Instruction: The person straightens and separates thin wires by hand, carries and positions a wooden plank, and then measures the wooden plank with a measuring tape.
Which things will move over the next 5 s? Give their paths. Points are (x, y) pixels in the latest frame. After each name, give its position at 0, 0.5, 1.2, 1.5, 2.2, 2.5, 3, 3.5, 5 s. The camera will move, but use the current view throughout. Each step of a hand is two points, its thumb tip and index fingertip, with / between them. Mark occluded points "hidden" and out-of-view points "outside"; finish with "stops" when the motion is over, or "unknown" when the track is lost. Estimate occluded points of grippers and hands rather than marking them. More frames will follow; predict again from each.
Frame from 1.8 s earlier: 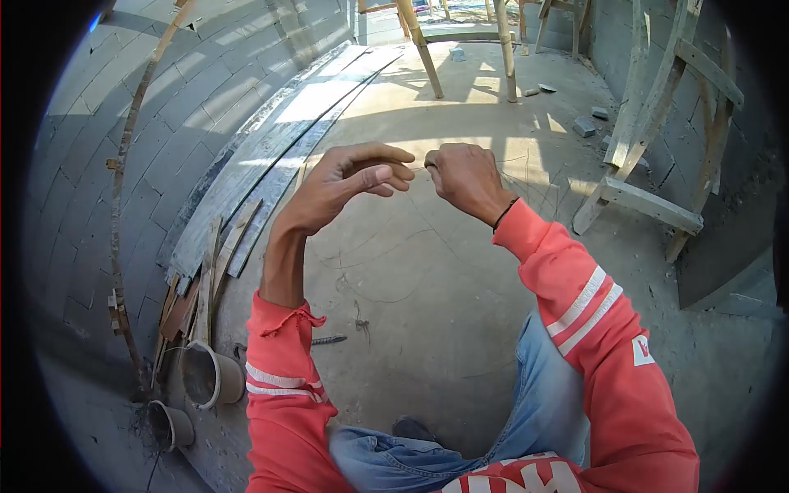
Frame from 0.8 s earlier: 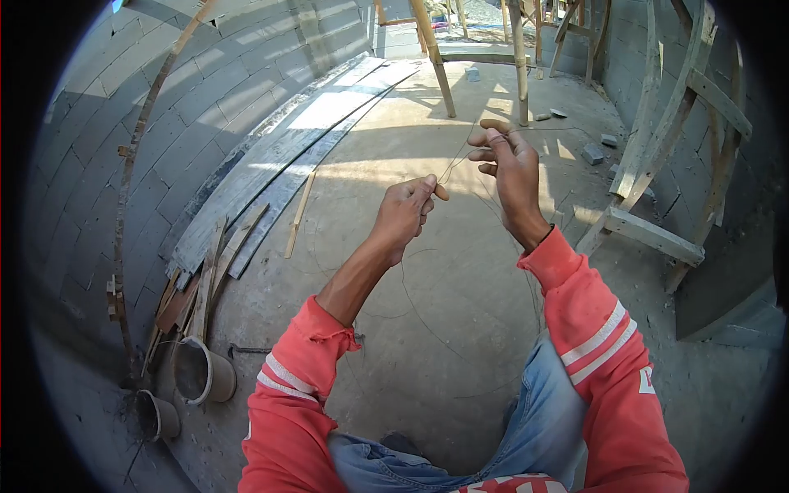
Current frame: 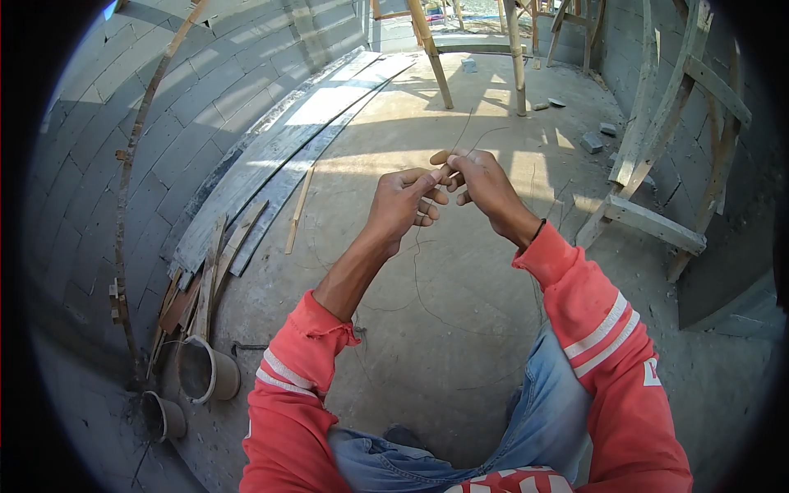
thin metal tie wire: (441, 180) (431, 204) (413, 218) (418, 207) (361, 163) (352, 191) (337, 169) (383, 159) (406, 189)
left hand: (437, 169)/(446, 184) (422, 145)/(421, 153) (437, 159)/(446, 165) (429, 166)/(441, 171) (236, 138)/(246, 132) (240, 165)/(240, 155) (201, 169)/(208, 160) (324, 119)/(330, 117) (366, 129)/(374, 132)
right hand: (455, 156)/(438, 163) (444, 161)/(433, 184) (414, 203)/(407, 224) (409, 209)/(409, 241) (410, 173)/(406, 176) (415, 203)/(408, 199) (420, 184)/(424, 192) (423, 180)/(417, 191) (432, 208)/(435, 204)

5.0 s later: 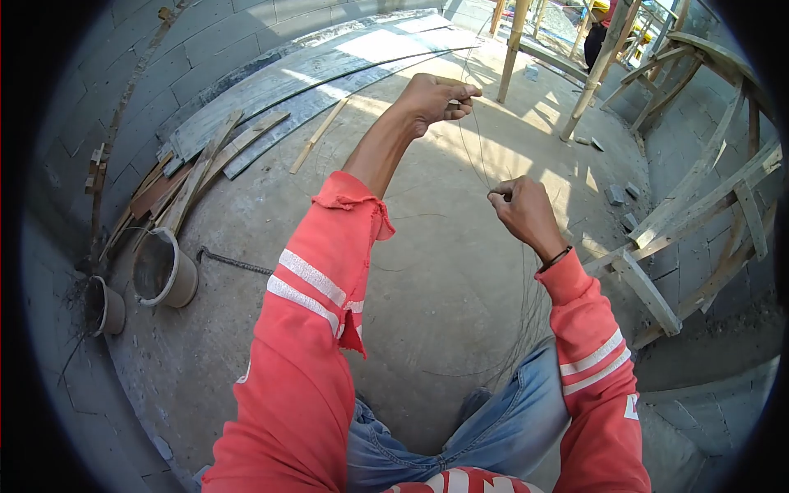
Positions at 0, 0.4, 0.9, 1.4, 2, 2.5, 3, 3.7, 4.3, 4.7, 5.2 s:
thin metal tie wire: (481, 160) (463, 145) (468, 154) (459, 145) (466, 133) (463, 176) (493, 155) (485, 156) (550, 185) (528, 209) (490, 222)
left hand: (473, 86)/(475, 92) (433, 63)/(432, 66) (418, 67)/(417, 74) (380, 74)/(380, 80) (370, 85)/(372, 86) (380, 87)/(381, 86) (379, 90)/(379, 87) (349, 99)/(361, 91) (284, 110)/(298, 120) (534, 215)/(523, 226) (459, 180)/(448, 183)
right hand: (496, 190)/(498, 188) (488, 173)/(487, 181) (497, 200)/(510, 212) (518, 188)/(526, 197) (559, 174)/(555, 186) (541, 243)/(541, 249) (576, 221)/(581, 229) (562, 208)/(568, 214) (550, 173)/(542, 171) (560, 160)/(551, 161) (526, 255)/(523, 245)

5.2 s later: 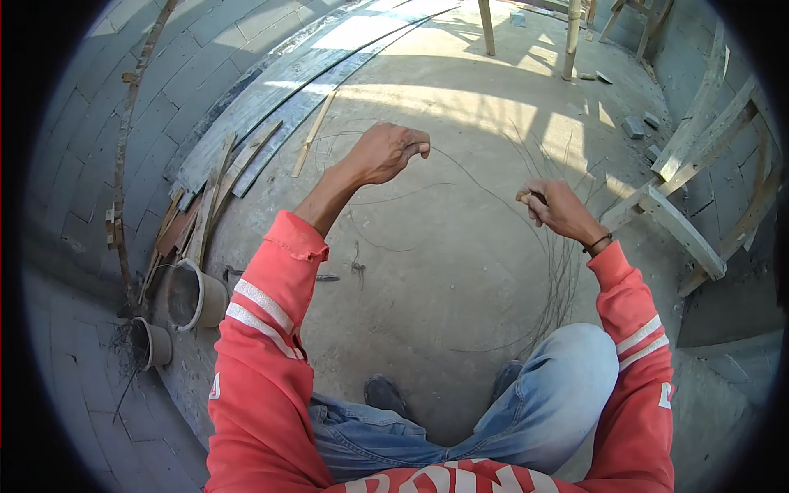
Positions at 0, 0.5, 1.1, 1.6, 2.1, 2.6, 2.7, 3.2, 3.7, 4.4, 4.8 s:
thin metal tie wire: (475, 181) (439, 173) (456, 195) (453, 219) (421, 185) outside outside outside outside (544, 81) hidden
left hand: (426, 144)/(418, 150) (404, 147)/(398, 156) (467, 195)/(469, 196) (376, 155)/(375, 149) (347, 129)/(334, 130) (205, 33)/(221, 37) (219, 12)/(233, 19) (298, 10)/(301, 17) (285, 36)/(286, 45) outside unknown
right hand: (526, 210)/(523, 199) (501, 226)/(494, 224) (511, 253)/(501, 252) (531, 296)/(517, 290) (513, 249)/(508, 258) unknown

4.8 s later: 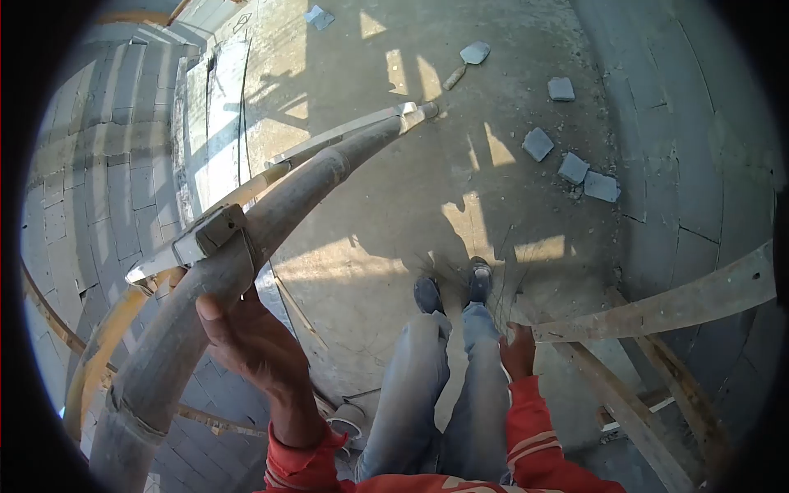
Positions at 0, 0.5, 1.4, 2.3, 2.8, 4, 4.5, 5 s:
left hand: (195, 302)/(186, 253) (255, 301)/(230, 297) (217, 355)/(230, 389) unknown
right hand: (502, 333)/(510, 320) (227, 73)/(229, 71) unknown

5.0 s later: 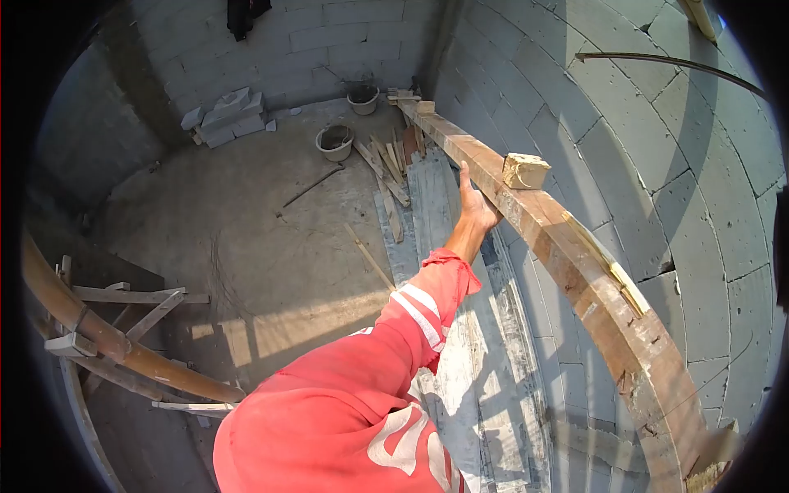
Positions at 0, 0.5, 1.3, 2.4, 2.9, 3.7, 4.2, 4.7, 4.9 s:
long brown wooden plank with nailed blocks: (536, 219) (536, 205) (572, 224) (605, 448) (520, 272) (384, 98) stops
measuring tape: hidden hidden hidden hidden hidden hidden (444, 38) (404, 58) (398, 79)
left hand: (459, 158)/(507, 164) (477, 145)/(493, 141) (508, 149)/(551, 161) (522, 264)/(537, 259) (512, 261)/(547, 265) (403, 49)/(429, 64) (432, 29)/(439, 37) (407, 65)/(409, 68) (400, 78)/(401, 82)

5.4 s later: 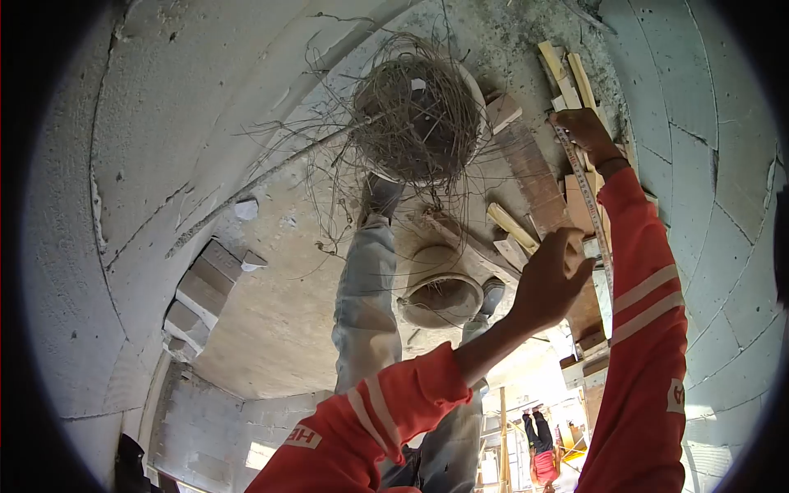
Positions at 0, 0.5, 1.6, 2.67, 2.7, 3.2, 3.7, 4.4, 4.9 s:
measuring tape: (588, 197) (530, 107) (519, 102) (609, 268) (609, 268) (606, 276) (545, 158) stops
left hand: (593, 259)/(580, 233) (541, 299)/(534, 287) (540, 295)/(534, 285) (532, 299)/(528, 288) (531, 299)/(528, 288) (521, 284)/(515, 271) (536, 158)/(536, 158) (552, 144)/(545, 149) (551, 146)/(552, 154)
right hand: (552, 113)/(556, 125) (512, 76)/(514, 77) (506, 87)/(516, 83) (500, 88)/(500, 83) (500, 89)/(500, 83) (505, 86)/(513, 92) (530, 121)/(530, 126) (525, 120)/(530, 123) (533, 118)/(536, 120)

